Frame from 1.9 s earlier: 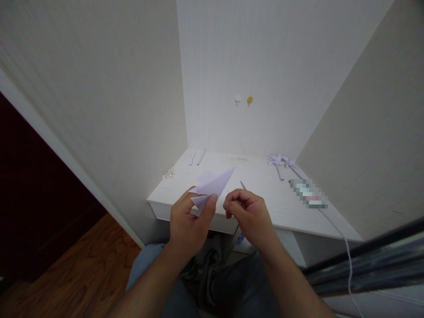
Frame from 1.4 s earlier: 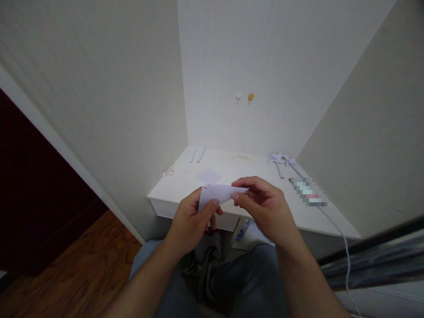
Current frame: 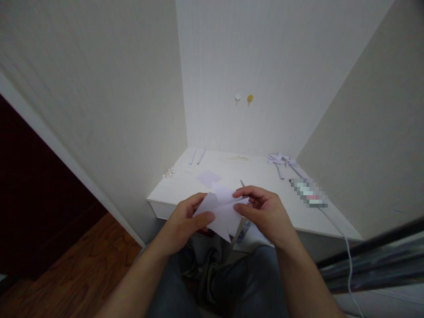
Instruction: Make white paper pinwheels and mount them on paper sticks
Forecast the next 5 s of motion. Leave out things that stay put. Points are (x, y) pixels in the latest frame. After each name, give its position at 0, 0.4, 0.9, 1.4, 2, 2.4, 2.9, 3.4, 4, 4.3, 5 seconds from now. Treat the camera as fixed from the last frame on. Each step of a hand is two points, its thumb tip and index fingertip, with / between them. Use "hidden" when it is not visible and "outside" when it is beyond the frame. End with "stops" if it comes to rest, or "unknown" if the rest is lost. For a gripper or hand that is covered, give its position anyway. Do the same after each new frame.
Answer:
white slit paper square (pinwheel): (221, 211) (220, 213) (220, 215) (220, 216) (218, 222) (220, 237) (217, 238) (181, 192) (170, 179) (169, 180) (197, 148)
toothpick pin with white paper head: hidden hidden hidden hidden hidden hidden hidden hidden (183, 173) (196, 164) (232, 139)
left hand: (218, 214)/(219, 203) (224, 213)/(222, 215) (224, 216)/(223, 214) (225, 212)/(224, 210) (223, 209)/(224, 205) (226, 219)/(226, 216) (221, 233)/(218, 224) (183, 187)/(181, 192) (172, 174)/(170, 180) (171, 175)/(168, 182) (200, 143)/(197, 147)
right hand: (233, 207)/(233, 198) (230, 210)/(231, 201) (231, 206)/(233, 201) (231, 202)/(234, 199) (223, 210)/(226, 202) (230, 212)/(233, 208) (226, 210)/(229, 205) (188, 174)/(188, 174) (181, 175)/(183, 171) unknown

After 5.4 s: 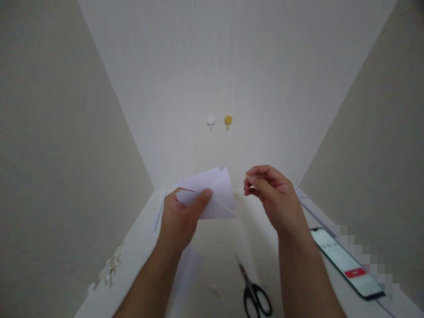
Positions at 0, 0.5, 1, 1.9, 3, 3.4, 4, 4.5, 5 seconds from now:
white slit paper square (pinwheel): (211, 194) (222, 205) (215, 234) (217, 244) (227, 229) (232, 226) (217, 240) (217, 250) (217, 251)
toothpick pin with white paper head: (248, 181) hidden hidden (221, 215) (236, 206) (230, 210) (221, 215) (223, 215) (221, 224)
left hand: (211, 191)/(207, 190) (224, 198)/(219, 199) (211, 202)/(214, 204) (218, 209)/(219, 214) (203, 199)/(206, 205) (208, 212)/(206, 207) (212, 213)/(214, 217) (216, 216)/(216, 219) (213, 218)/(216, 224)
right hand: (247, 178)/(246, 175) (231, 184)/(232, 187) (215, 207)/(215, 209) (220, 209)/(221, 216) (232, 200)/(236, 203) (248, 193)/(253, 198) (220, 211)/(222, 214) (220, 213)/(224, 217) (216, 217)/(221, 221)

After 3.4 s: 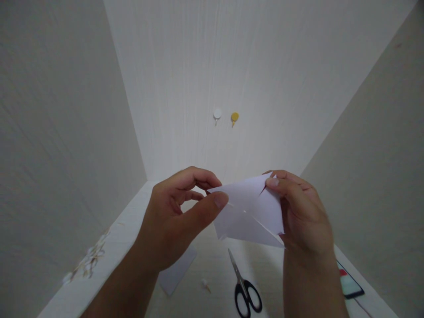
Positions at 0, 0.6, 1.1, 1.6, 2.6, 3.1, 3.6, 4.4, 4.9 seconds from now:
white slit paper square (pinwheel): (247, 211) (229, 225) (228, 235) (228, 236) (228, 235) (221, 241) (222, 236) (224, 230) (220, 220)
toothpick pin with white paper head: (242, 197) (233, 201) (235, 201) (233, 210) hidden hidden hidden hidden (231, 201)
left hand: (226, 194)/(222, 190) (225, 198)/(227, 201) (229, 201)/(228, 205) (226, 203)/(229, 209) (222, 198)/(222, 203) (221, 195)/(222, 196) (223, 199)/(226, 198) (228, 201)/(226, 196) (227, 201)/(229, 199)
right hand: (263, 181)/(267, 187) (233, 197)/(234, 200) (232, 199)/(235, 204) (228, 203)/(232, 208) (240, 194)/(234, 193) (231, 203)/(229, 197) (232, 204)/(231, 201) (233, 204)/(234, 200) (231, 205)/(239, 199)

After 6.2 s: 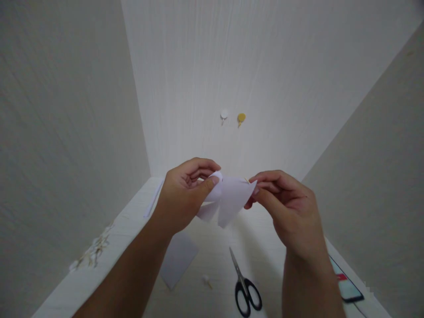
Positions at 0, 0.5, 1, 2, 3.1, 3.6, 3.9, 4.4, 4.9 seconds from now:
white slit paper square (pinwheel): (225, 199) (226, 219) (227, 222) (220, 225) (219, 224) (218, 227) (219, 225) (218, 217) (217, 220)
toothpick pin with white paper head: (248, 182) (240, 188) (239, 190) (237, 192) stops
left hand: (222, 179)/(219, 171) (229, 188)/(232, 185) (229, 191)/(234, 188) (234, 193)/(233, 190) (231, 193)/(233, 187) (231, 195)/(234, 193) (231, 192)/(233, 190) (224, 188)/(229, 192) (234, 193)/(235, 194)
right hand: (249, 187)/(250, 183) (245, 193)/(242, 191) (245, 194)/(241, 193) (242, 196)/(240, 195) (241, 196)/(240, 194) (240, 197)/(240, 193) (238, 194)/(239, 191) (236, 195)/(237, 191) (233, 196)/(236, 190)

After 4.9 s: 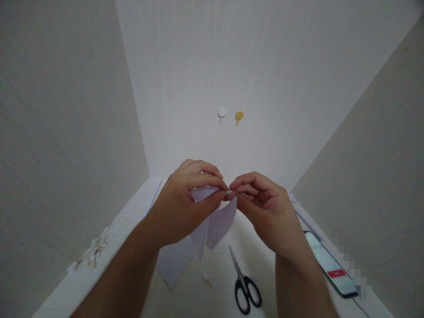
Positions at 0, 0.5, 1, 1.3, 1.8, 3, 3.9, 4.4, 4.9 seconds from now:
white slit paper square (pinwheel): (212, 219) (215, 188) (218, 191) (219, 199) (222, 204) (223, 206) (223, 209) (222, 210) (221, 213)
toothpick pin with white paper head: (230, 192) (231, 183) (231, 183) (230, 187) hidden hidden hidden hidden hidden
left hand: (229, 192)/(230, 193) (213, 176)/(199, 157) (212, 179)/(219, 181) (223, 185)/(228, 196) (223, 188)/(227, 192) (222, 192)/(227, 193) (222, 197)/(227, 197) stops
right hand: (228, 195)/(231, 189) (238, 188)/(236, 183) (234, 187)/(235, 184) (233, 190)/(233, 188) (236, 192)/(234, 190) (235, 192)/(234, 193) (238, 195)/(235, 194) (236, 196)/(234, 196) (235, 198)/(233, 198)

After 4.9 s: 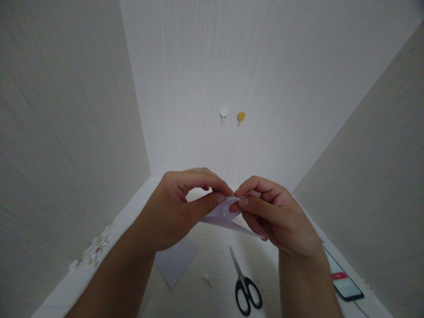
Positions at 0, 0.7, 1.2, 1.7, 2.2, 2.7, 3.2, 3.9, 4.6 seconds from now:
white slit paper square (pinwheel): (225, 213) (216, 224) (217, 227) (214, 218) (227, 180) (225, 190) (224, 199) (226, 207) (226, 205)
toothpick pin with white paper head: hidden (228, 209) (227, 211) (230, 197) (233, 185) (233, 186) (234, 190) (234, 196) (233, 198)
left hand: (226, 195)/(234, 197) (220, 205)/(228, 210) (220, 209)/(223, 214) (219, 193)/(221, 193) (221, 181)/(213, 175) (219, 179)/(222, 181) (225, 187)/(224, 197) (229, 191)/(231, 202) (226, 193)/(231, 194)
right hand: (239, 198)/(237, 197) (230, 211)/(233, 206) (227, 215)/(229, 211) (230, 211)/(225, 210) (237, 187)/(235, 185) (238, 188)/(237, 187) (240, 191)/(239, 189) (241, 194)/(239, 193) (238, 195)/(237, 196)

